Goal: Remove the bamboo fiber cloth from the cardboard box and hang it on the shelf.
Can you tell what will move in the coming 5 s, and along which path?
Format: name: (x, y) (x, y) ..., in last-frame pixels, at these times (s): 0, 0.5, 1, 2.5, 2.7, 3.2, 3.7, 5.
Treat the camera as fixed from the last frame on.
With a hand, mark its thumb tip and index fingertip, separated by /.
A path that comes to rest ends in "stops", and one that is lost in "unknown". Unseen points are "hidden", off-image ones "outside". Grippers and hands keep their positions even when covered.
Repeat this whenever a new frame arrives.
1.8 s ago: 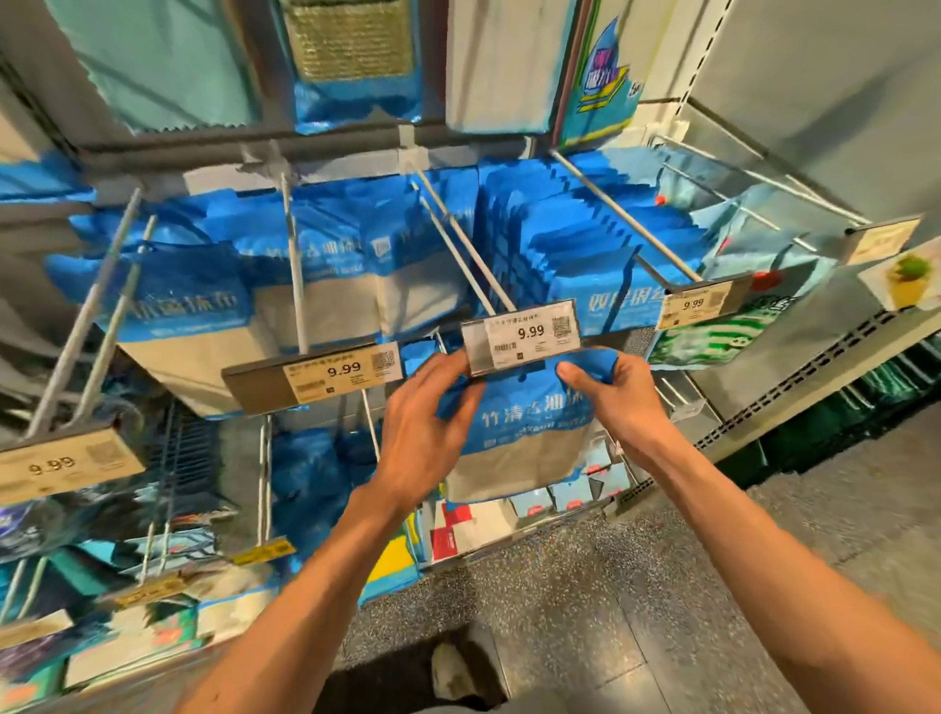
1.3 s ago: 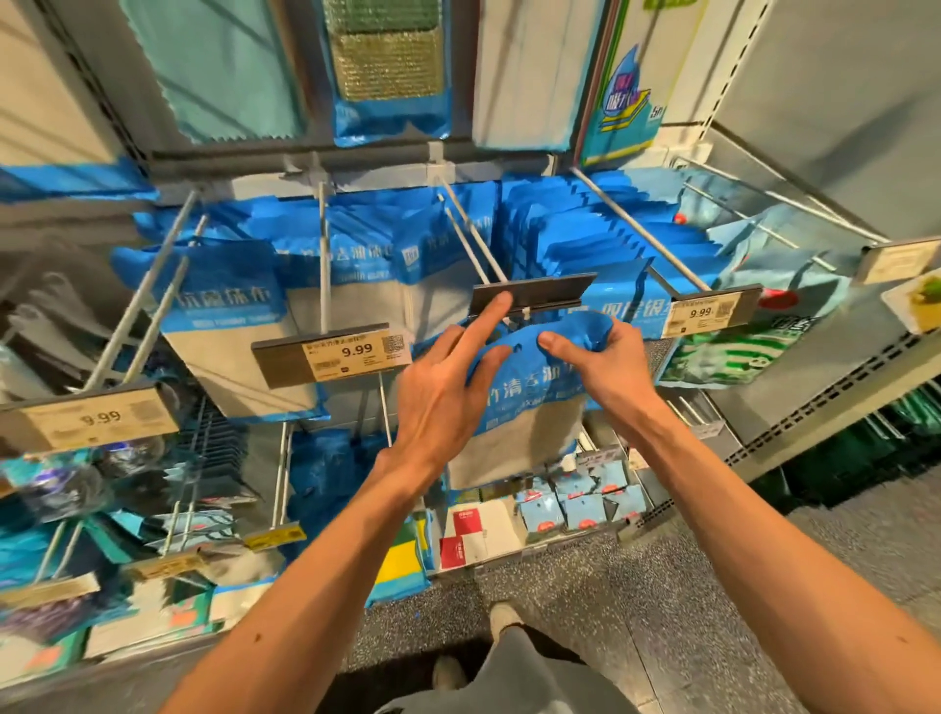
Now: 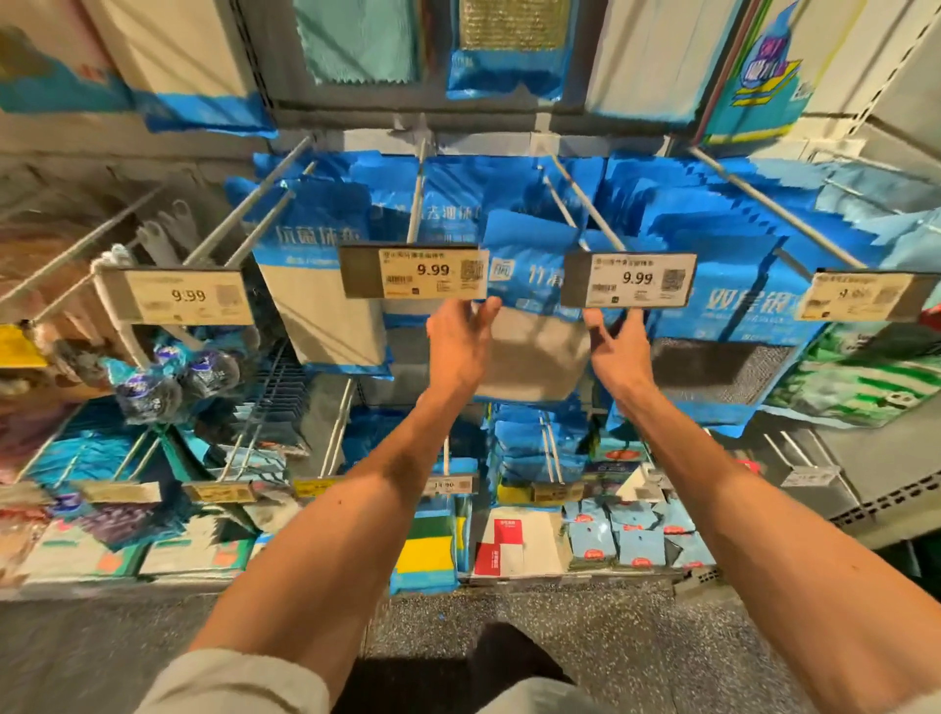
blue and white bamboo fiber cloth pack: (532, 312) (536, 271) (539, 239) stops

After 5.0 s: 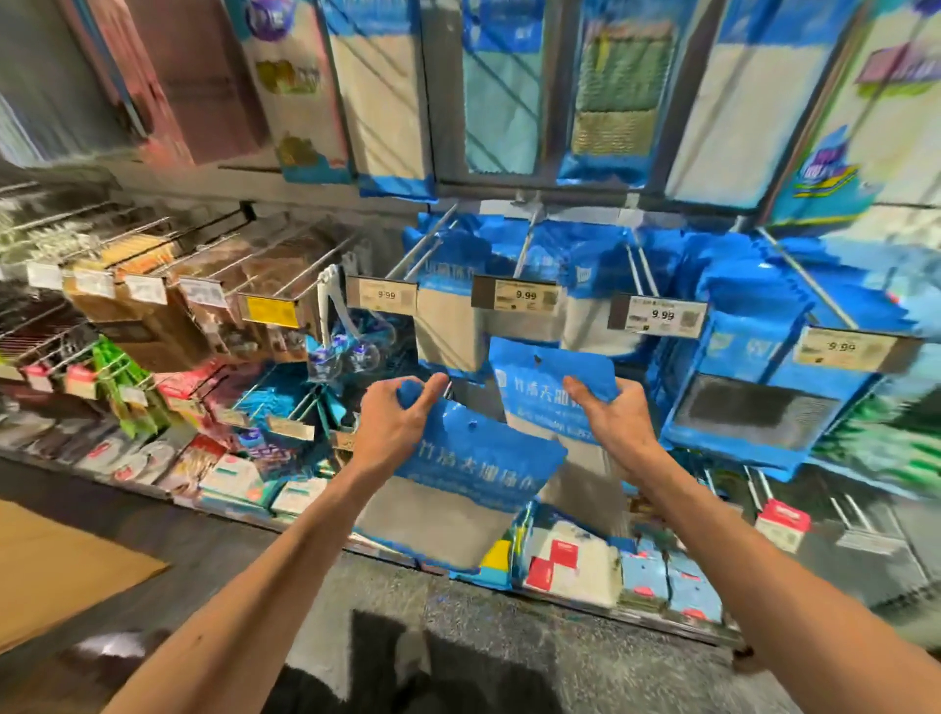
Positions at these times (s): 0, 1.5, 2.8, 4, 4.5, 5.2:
blue and white bamboo fiber cloth pack: (448, 483) (455, 365) (501, 359) (511, 331) (520, 314) (530, 294)
blue and white bamboo fiber cloth pack: (562, 434) (525, 358) hidden hidden hidden hidden
9.99 price tag holder: (516, 296) (519, 267) (519, 266) (517, 295) stops
left hand: (445, 375)/(420, 416) (482, 287)/(484, 230) (483, 285)/(483, 233) (468, 320)/(445, 293) unknown
right hand: (566, 381)/(570, 395) (524, 298)/(533, 314) (537, 302)/(536, 315) (543, 331)/(581, 315) unknown

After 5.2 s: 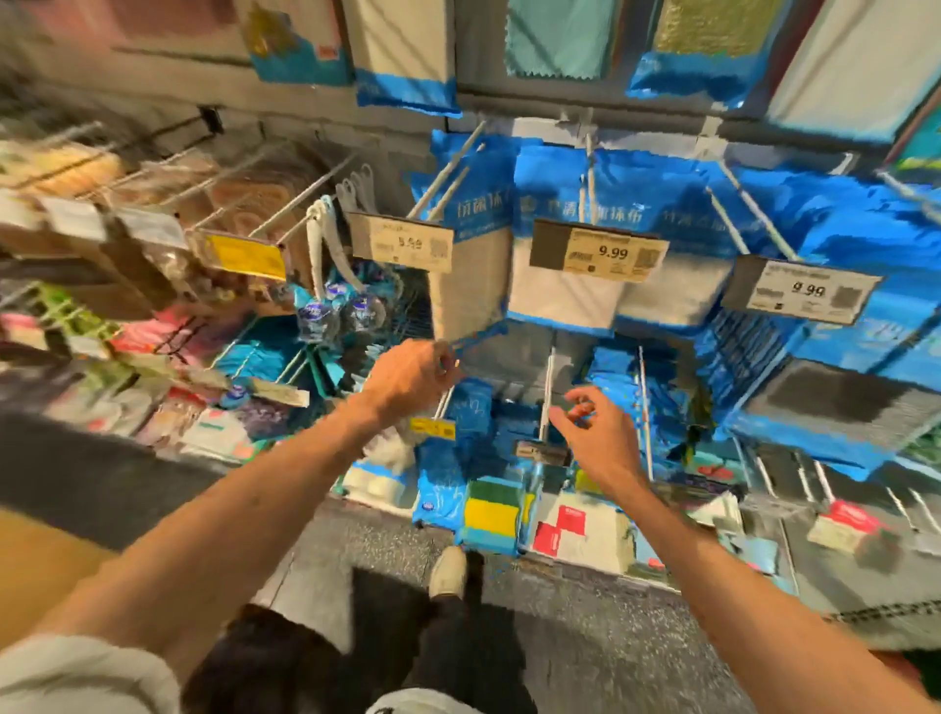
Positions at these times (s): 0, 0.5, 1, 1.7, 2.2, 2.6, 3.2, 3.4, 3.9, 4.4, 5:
blue and white bamboo fiber cloth pack: hidden hidden hidden hidden hidden hidden hidden hidden (184, 530) (286, 384) (258, 326)
long antibacterial cloth pack: hidden outside outside outside hidden hidden outside (287, 629) (477, 500) (479, 431) (477, 391)
9.99 price tag holder: (401, 243) (401, 243) (401, 243) (401, 243) (401, 243) (401, 243) (401, 243) (401, 243) (401, 243) (401, 243) (399, 200)
left hand: (457, 371)/(444, 374) outside unknown
right hand: (549, 407)/(563, 402) outside unknown

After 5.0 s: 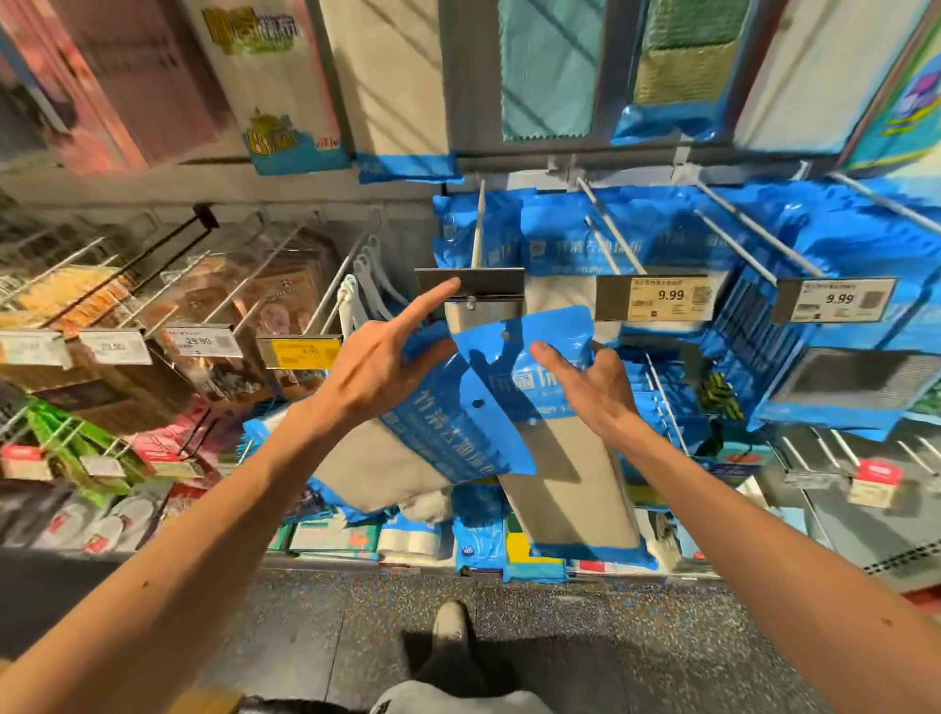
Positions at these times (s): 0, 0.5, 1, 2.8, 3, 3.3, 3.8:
blue and white bamboo fiber cloth pack: (404, 434) (376, 449) (366, 443) hidden (453, 403) (533, 424) (630, 444)
long antibacterial cloth pack: (559, 439) (510, 405) (506, 399) (482, 291) stops
9.99 price tag holder: (470, 283) (472, 283) (472, 282) (471, 319) stops
left hand: (456, 342)/(451, 271) (434, 340)/(437, 266) (431, 335)/(434, 263) unknown
right hand: (539, 343)/(552, 366) (497, 323)/(517, 341) (497, 307)/(508, 327) unknown

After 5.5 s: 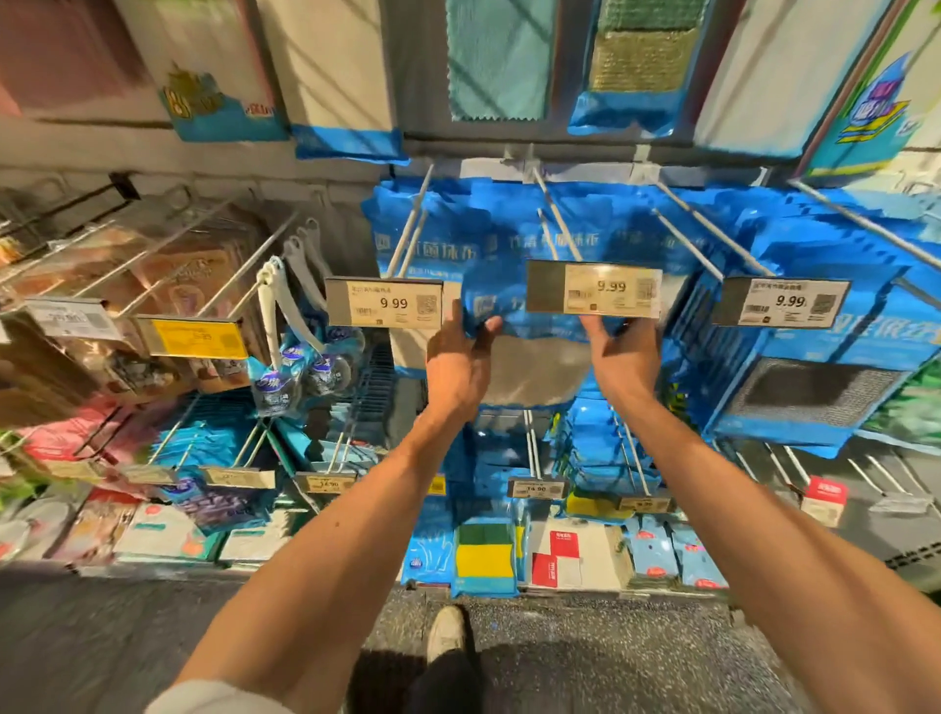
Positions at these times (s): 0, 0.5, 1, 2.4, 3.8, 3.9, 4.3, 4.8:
blue and white bamboo fiber cloth pack: (537, 317) (530, 296) (524, 278) stops
long antibacterial cloth pack: hidden hidden hidden hidden hidden hidden (49, 319) outside

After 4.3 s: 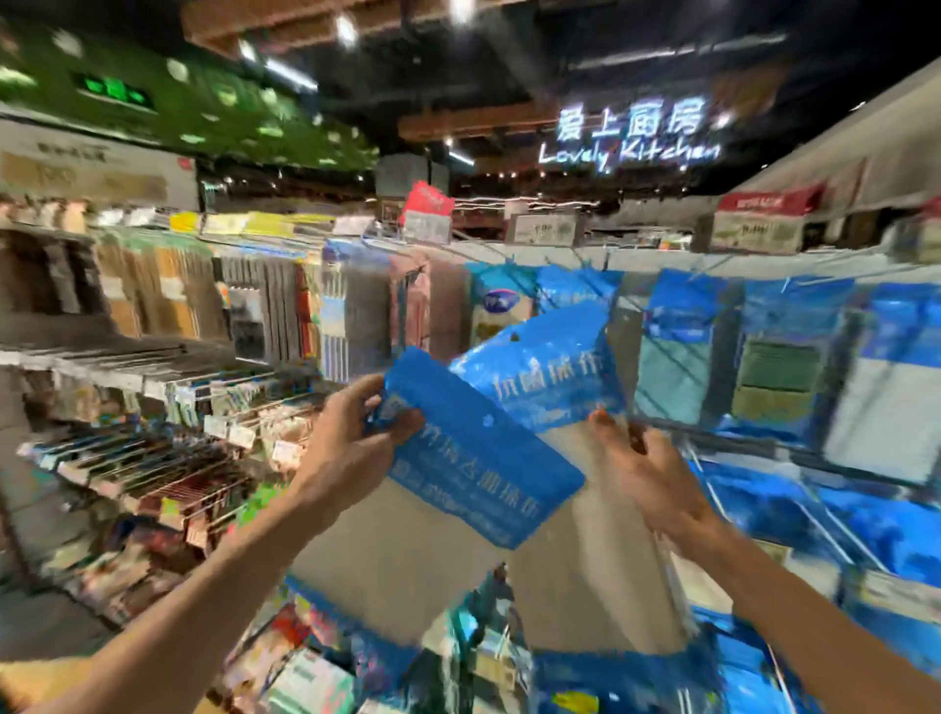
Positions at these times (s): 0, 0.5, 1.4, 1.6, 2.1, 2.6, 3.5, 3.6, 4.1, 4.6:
blue and white bamboo fiber cloth pack: (426, 508) (492, 409) (494, 356) (497, 350) (502, 367) (514, 377) (526, 383) (540, 387) (684, 640) (750, 669)
long antibacterial cloth pack: (581, 508) (608, 410) (571, 368) (569, 371) (572, 370) (562, 343) stops
left hand: (424, 418)/(422, 398) (482, 316)/(488, 320) (524, 259)/(517, 266) (525, 254)/(518, 262) (521, 273)/(507, 283) (533, 289)/(514, 315) (594, 320)/(573, 327) (622, 331)/(589, 338) (726, 547)/(692, 522) (719, 598)/(704, 589)
right hand: (593, 403)/(585, 434) (594, 315)/(606, 341) (581, 274)/(593, 308) (586, 272)/(592, 301) (587, 277)/(595, 293) (578, 311)/(600, 303) (575, 394)/(579, 386) (594, 411)/(590, 398) (751, 639)/(765, 651) (786, 635)/(795, 656)

